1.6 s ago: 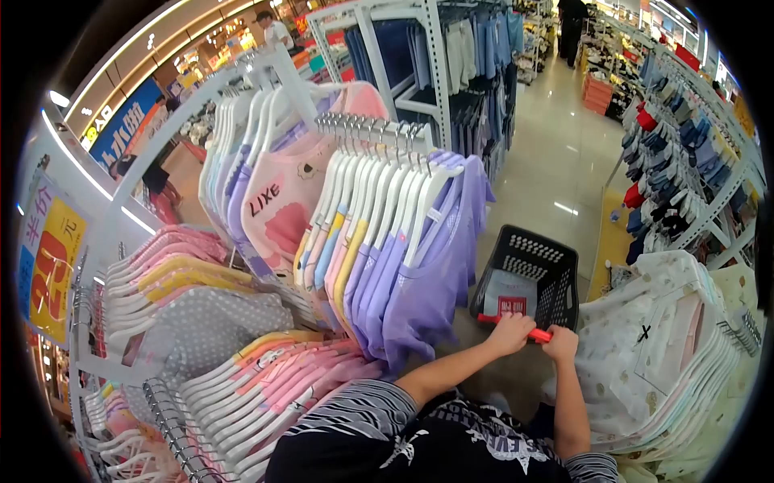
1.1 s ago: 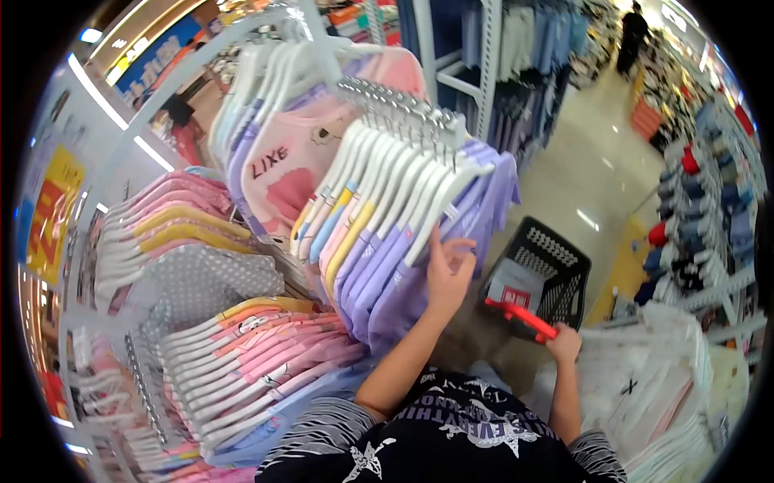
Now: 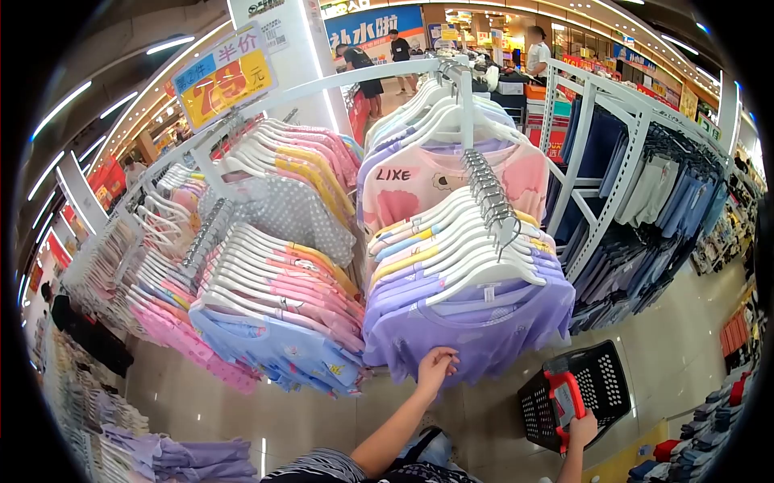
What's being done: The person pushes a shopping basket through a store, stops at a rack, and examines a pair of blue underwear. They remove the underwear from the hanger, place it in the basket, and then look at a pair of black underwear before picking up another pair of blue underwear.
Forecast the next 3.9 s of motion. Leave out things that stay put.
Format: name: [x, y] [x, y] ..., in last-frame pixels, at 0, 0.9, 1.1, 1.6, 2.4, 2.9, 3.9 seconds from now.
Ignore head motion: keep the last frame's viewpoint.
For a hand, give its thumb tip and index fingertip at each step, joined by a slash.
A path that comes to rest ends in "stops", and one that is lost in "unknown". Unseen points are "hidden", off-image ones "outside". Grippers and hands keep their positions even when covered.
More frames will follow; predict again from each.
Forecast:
black shopping basket with red handle: [576, 396] [583, 394] [582, 393] [570, 391] [572, 387] [584, 384] [629, 367]
left hand: [450, 357]/[456, 352] [463, 322]/[463, 304] [467, 319]/[471, 306] [464, 323]/[471, 307] [454, 336]/[454, 310] [466, 323]/[465, 316] [582, 367]/[591, 364]
right hand: [579, 418]/[583, 415] [580, 415]/[586, 414] [577, 414]/[584, 415] [577, 411]/[581, 414] [583, 407]/[587, 407] [596, 401]/[601, 401] [628, 389]/[634, 387]

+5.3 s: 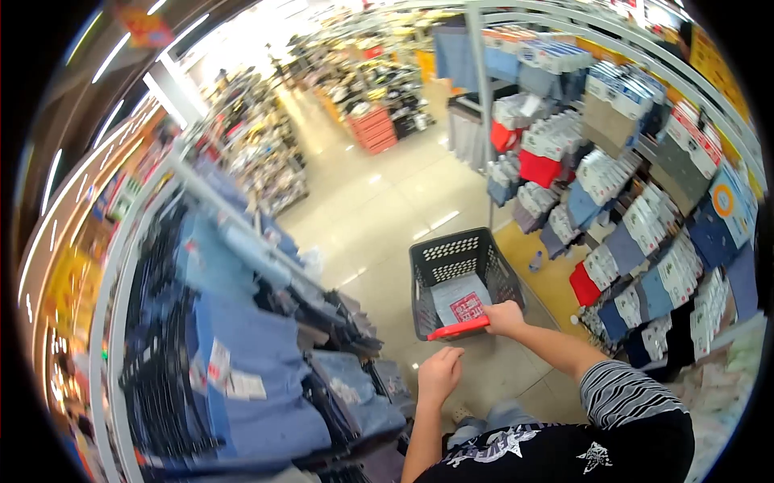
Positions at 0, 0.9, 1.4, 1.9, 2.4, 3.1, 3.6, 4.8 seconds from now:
black shopping basket with red handle: [463, 285] [468, 274] [469, 270] stops
light blue underwear on white hanger card: [587, 196] [587, 196] [587, 196] [587, 196] [581, 190] [543, 304] [511, 330] [534, 345]
left hand: [460, 360]/[465, 353] [463, 306]/[463, 303] [472, 302]/[470, 299] [481, 316]/[483, 314] [485, 339]/[488, 337] [506, 340]/[508, 340] [504, 335]/[508, 335] [528, 322]/[529, 321]
right hand: [488, 325]/[491, 317] [490, 312]/[490, 302] [507, 289]/[501, 274] [588, 204]/[608, 204] [592, 201]/[599, 204] [561, 312]/[561, 308] [522, 343]/[521, 340] [543, 360]/[544, 354]

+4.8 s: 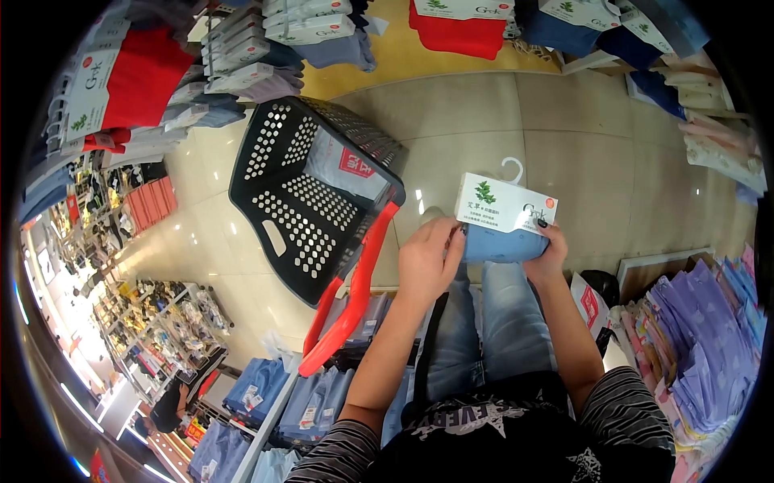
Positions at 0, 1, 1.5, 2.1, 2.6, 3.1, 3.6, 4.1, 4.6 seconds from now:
light blue underwear on white hanger card: [504, 222] [510, 249] [510, 361] [434, 458] [341, 471] outside outside [323, 469] [357, 464]
left hand: [458, 233]/[455, 225] [468, 261]/[465, 253] [469, 389]/[469, 380] outside outside outside outside [278, 482]/[302, 481] [271, 469]/[304, 465]
right hand: [541, 227]/[529, 203] [549, 256]/[541, 232] [558, 383]/[559, 356] outside/[475, 467] outside/[329, 473] outside outside outside outside

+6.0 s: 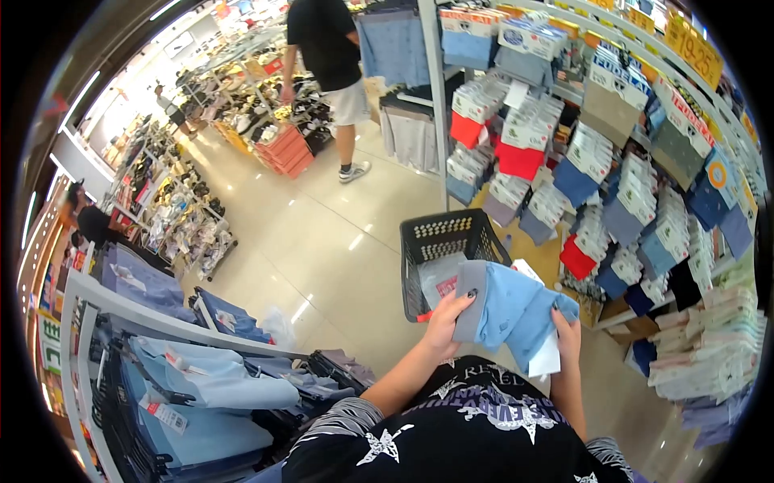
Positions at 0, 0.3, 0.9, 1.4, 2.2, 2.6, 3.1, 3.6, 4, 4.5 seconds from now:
light blue underwear on white hanger card: [514, 309] [507, 311] [495, 300] [500, 310] [507, 331] [508, 330] [502, 357] [511, 337] [507, 334] [509, 323]
left hand: [472, 297]/[482, 285] [469, 294]/[477, 281] [469, 288]/[479, 278] [467, 295]/[481, 286] [448, 294]/[488, 299] [479, 322]/[510, 302] [484, 341]/[511, 336] [497, 339]/[509, 303] [488, 337]/[481, 279] [492, 322]/[494, 297]
right hand: [551, 311]/[547, 302] [548, 309]/[540, 298] [559, 305]/[568, 284] [518, 333]/[530, 288] [516, 343]/[527, 305] [511, 338]/[519, 308] [508, 358]/[501, 330] [511, 332]/[512, 313] [505, 329]/[506, 310] [508, 331]/[515, 310]

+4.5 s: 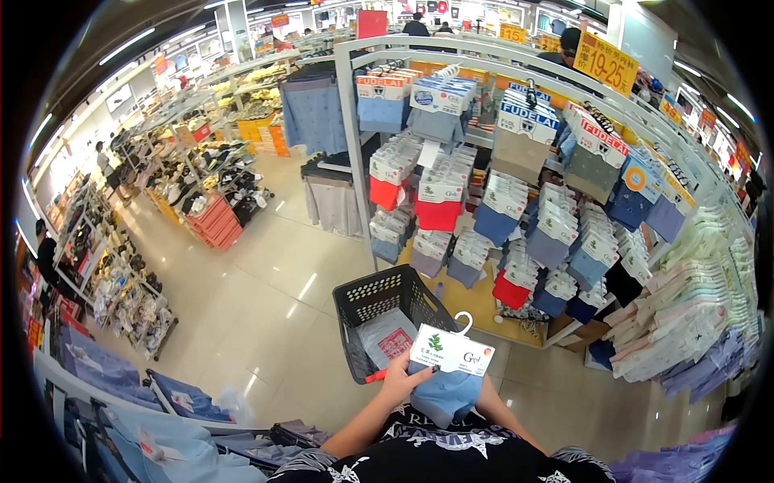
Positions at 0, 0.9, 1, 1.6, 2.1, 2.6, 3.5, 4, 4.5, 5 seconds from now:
light blue underwear on white hanger card: [449, 371] [452, 332] [450, 316] [499, 233] [497, 230] [499, 237] [496, 224] stops
left hand: [434, 372]/[431, 349] [440, 323]/[435, 312] [440, 309]/[435, 299] [489, 217]/[488, 216] [488, 212]/[488, 215] [486, 226]/[486, 232] [452, 311]/[457, 310] [434, 334]/[438, 332] [437, 325]/[441, 322] [511, 287]/[513, 286]
right hand: [451, 376]/[454, 356] [472, 331]/[472, 324] [471, 312]/[471, 306] [516, 222]/[513, 220] [511, 222]/[510, 218] [513, 226]/[513, 220] [489, 315]/[485, 312] [468, 344]/[462, 343] [490, 308]/[484, 307] [569, 271]/[569, 264]

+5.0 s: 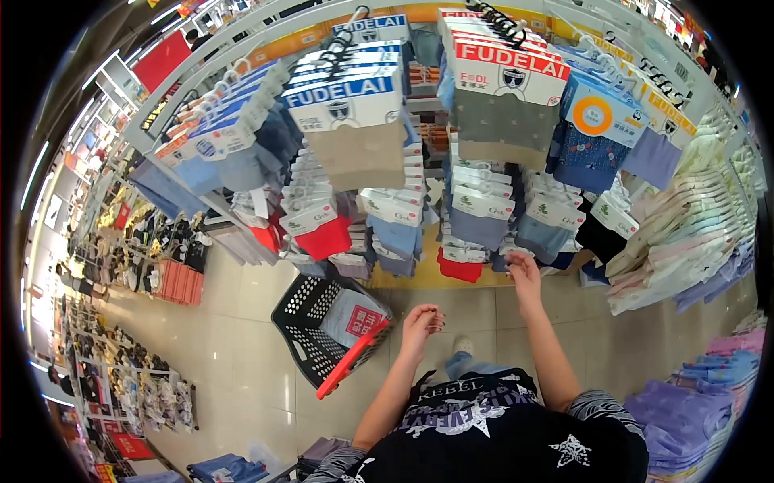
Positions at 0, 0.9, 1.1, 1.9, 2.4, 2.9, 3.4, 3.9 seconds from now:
gray-purple underwear on white hanger card: [480, 219] [470, 224] [472, 241] [361, 413] [357, 396] [404, 341] [425, 322] [415, 336]
left hand: [430, 313]/[434, 309] [417, 338]/[421, 333] [386, 368]/[391, 362] [328, 438]/[317, 424] [321, 419]/[312, 408] [360, 338]/[363, 328] [417, 300]/[442, 283] [444, 326]/[436, 309]
right hand: [510, 265]/[509, 253] [491, 228]/[492, 227] [496, 249]/[491, 242] [365, 406]/[356, 401] [367, 382]/[359, 376] [437, 350]/[409, 299] [470, 351]/[438, 331] [462, 297]/[441, 290]

